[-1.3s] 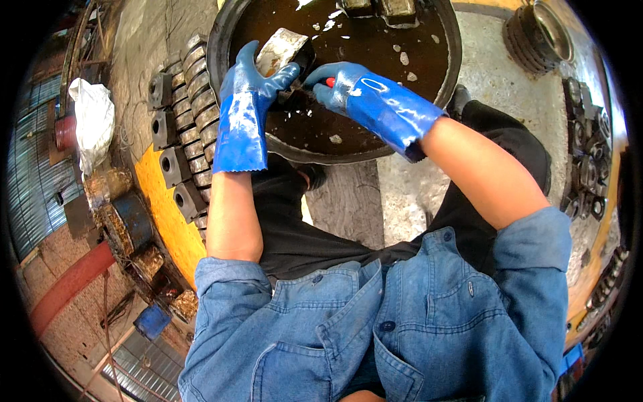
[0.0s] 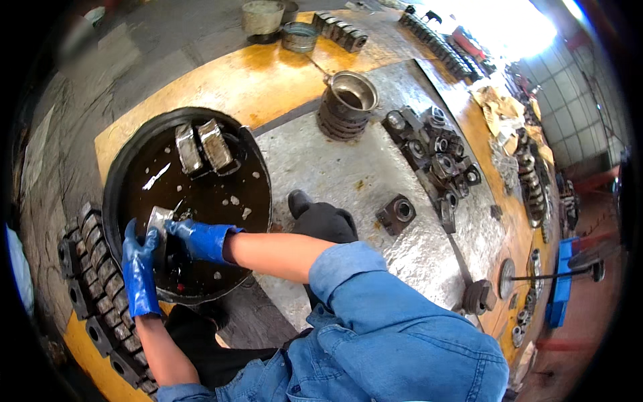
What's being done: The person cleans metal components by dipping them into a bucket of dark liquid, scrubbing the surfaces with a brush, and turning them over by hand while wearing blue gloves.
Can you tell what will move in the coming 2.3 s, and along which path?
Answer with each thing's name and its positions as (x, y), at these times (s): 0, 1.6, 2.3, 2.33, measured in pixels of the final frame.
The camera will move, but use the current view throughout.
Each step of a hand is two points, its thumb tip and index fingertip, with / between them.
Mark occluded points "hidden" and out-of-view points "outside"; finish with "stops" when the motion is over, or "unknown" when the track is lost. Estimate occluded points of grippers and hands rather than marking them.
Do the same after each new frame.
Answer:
left hand: (155, 231)/(136, 220) (337, 1)/outside (140, 232)/(137, 218) (144, 229)/(141, 215)
right hand: (167, 224)/(157, 237) (331, 96)/(349, 91) (214, 183)/(215, 170) (216, 187)/(215, 173)

